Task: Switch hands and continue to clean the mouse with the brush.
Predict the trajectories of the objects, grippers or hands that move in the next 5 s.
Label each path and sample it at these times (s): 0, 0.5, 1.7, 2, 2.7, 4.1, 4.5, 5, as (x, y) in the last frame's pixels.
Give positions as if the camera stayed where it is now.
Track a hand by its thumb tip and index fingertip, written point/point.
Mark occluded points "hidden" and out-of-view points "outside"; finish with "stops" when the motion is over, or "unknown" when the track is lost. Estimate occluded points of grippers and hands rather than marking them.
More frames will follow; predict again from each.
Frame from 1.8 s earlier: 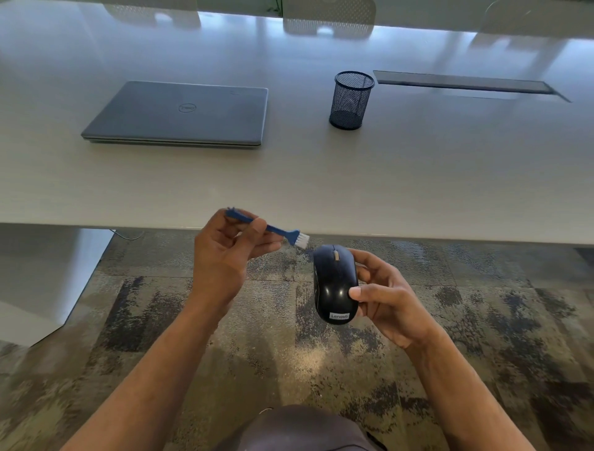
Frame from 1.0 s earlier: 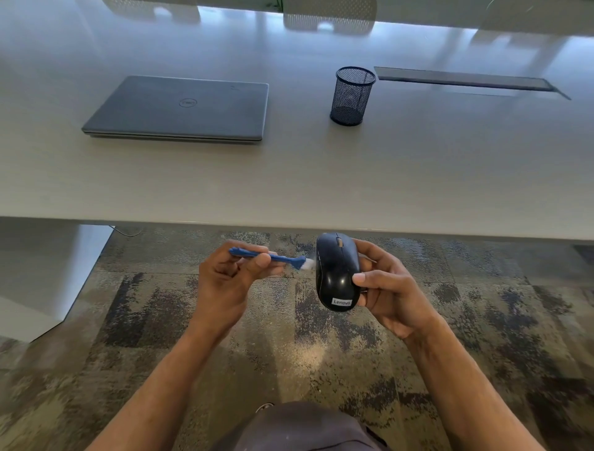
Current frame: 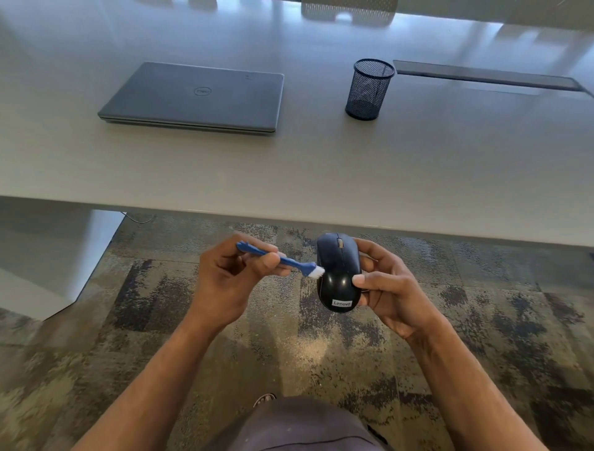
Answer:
black Lenovo computer mouse: (339, 272) (333, 277) (333, 279) (340, 269) (339, 264) (323, 268) (320, 273) (317, 275)
small blue cleaning brush: (281, 259) (272, 238) (277, 269) (285, 297) (287, 279) (283, 272) (299, 262) (306, 257)
left hand: (276, 252)/(277, 246) (269, 235)/(268, 228) (276, 271)/(274, 263) (281, 296)/(280, 290) (286, 282)/(286, 277) (280, 265)/(278, 258) (298, 256)/(295, 251) (305, 252)/(305, 248)
right hand: (353, 283)/(339, 245) (347, 288)/(336, 250) (347, 291)/(335, 251) (353, 281)/(343, 245) (351, 276)/(345, 239) (334, 280)/(330, 241) (330, 285)/(326, 246) (326, 285)/(325, 247)

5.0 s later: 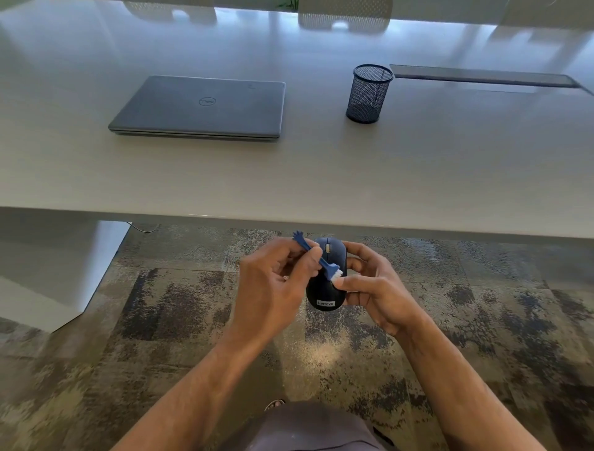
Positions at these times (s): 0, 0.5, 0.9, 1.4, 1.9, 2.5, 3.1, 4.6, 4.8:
black Lenovo computer mouse: (326, 274) (325, 273) (330, 274) (332, 268) (329, 273) (331, 275) (342, 255) (331, 279) (327, 282)
small blue cleaning brush: (316, 256) (302, 249) (274, 237) (281, 274) (272, 247) (273, 242) (300, 289) (276, 237) (287, 234)
left hand: (316, 251)/(315, 247) (297, 244)/(300, 239) (271, 232)/(275, 228) (271, 274)/(279, 262) (266, 247)/(270, 237) (269, 247)/(272, 236) (293, 284)/(297, 273) (272, 232)/(276, 226) (282, 225)/(287, 223)
right hand: (335, 283)/(333, 247) (335, 282)/(330, 246) (341, 283)/(332, 247) (344, 279)/(335, 244) (342, 284)/(330, 247) (344, 286)/(330, 248) (355, 267)/(345, 233) (345, 290)/(334, 251) (337, 294)/(329, 254)

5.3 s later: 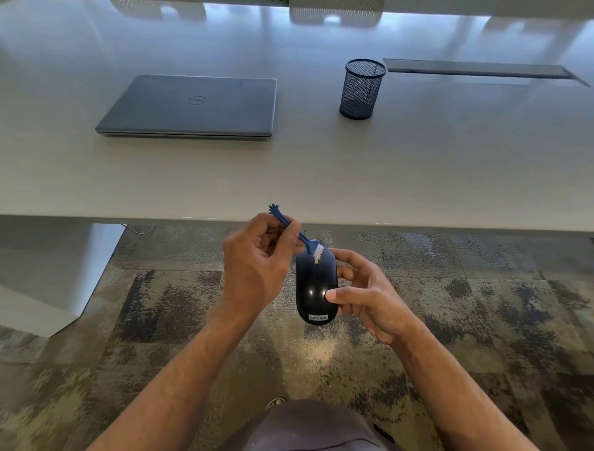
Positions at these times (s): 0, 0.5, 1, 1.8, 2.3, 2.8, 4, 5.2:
small blue cleaning brush: (296, 232) (294, 233) (292, 231) (289, 229) (282, 227) (288, 231) (289, 230) (300, 224)
left hand: (295, 222)/(295, 222) (294, 222)/(292, 225) (289, 220)/(288, 222) (285, 216)/(285, 220) (282, 214)/(282, 218) (289, 222)/(290, 223) (290, 217)/(291, 221) (300, 214)/(301, 215)

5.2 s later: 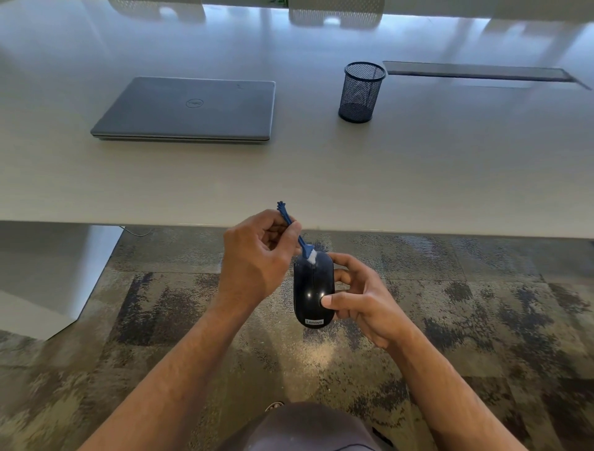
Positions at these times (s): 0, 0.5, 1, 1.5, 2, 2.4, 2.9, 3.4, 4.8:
small blue cleaning brush: (297, 232) (293, 241) (295, 237) (295, 228) (290, 229) (276, 226) (280, 225) (289, 238) (291, 229)
left hand: (297, 221)/(298, 223) (296, 228)/(295, 231) (298, 226)/(299, 230) (296, 215)/(297, 218) (293, 219)/(294, 220) (281, 214)/(282, 219) (282, 212)/(282, 215) (290, 228)/(291, 230) (288, 218)/(289, 220)

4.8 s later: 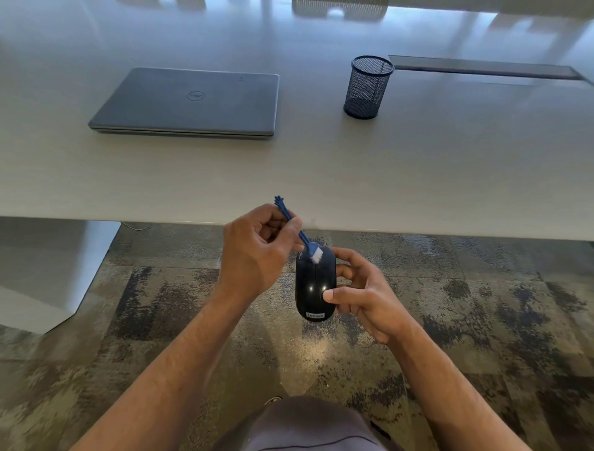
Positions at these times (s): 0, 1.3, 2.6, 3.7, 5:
black Lenovo computer mouse: (316, 283) (319, 286) (317, 297) (316, 304) (316, 303)
small blue cleaning brush: (298, 230) (294, 236) (282, 233) (320, 245) (305, 243)
left hand: (295, 218)/(296, 220) (291, 223)/(293, 225) (275, 220)/(277, 224) (321, 235)/(323, 236) (302, 233)/(303, 233)
right hand: (326, 299)/(322, 255) (330, 301)/(324, 257) (328, 311)/(323, 265) (326, 318)/(322, 271) (325, 318)/(320, 271)

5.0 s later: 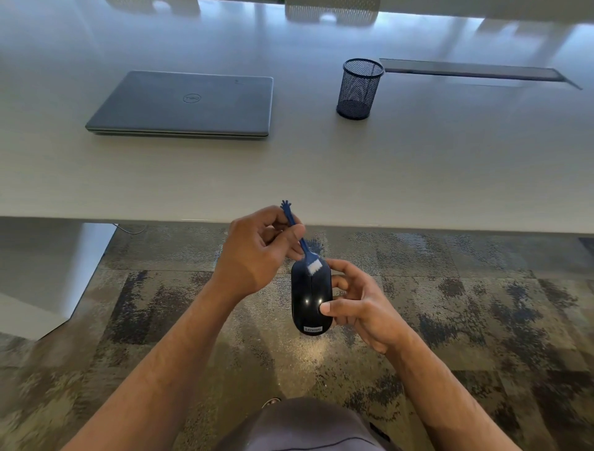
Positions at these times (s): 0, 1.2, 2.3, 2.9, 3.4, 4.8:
small blue cleaning brush: (300, 237) (293, 245) (299, 247) (288, 234) (297, 246) (291, 246)
left hand: (297, 227)/(298, 228) (296, 242)/(302, 235) (300, 242)/(302, 238) (285, 228)/(292, 223) (297, 241)/(298, 237) (289, 235)/(292, 233)

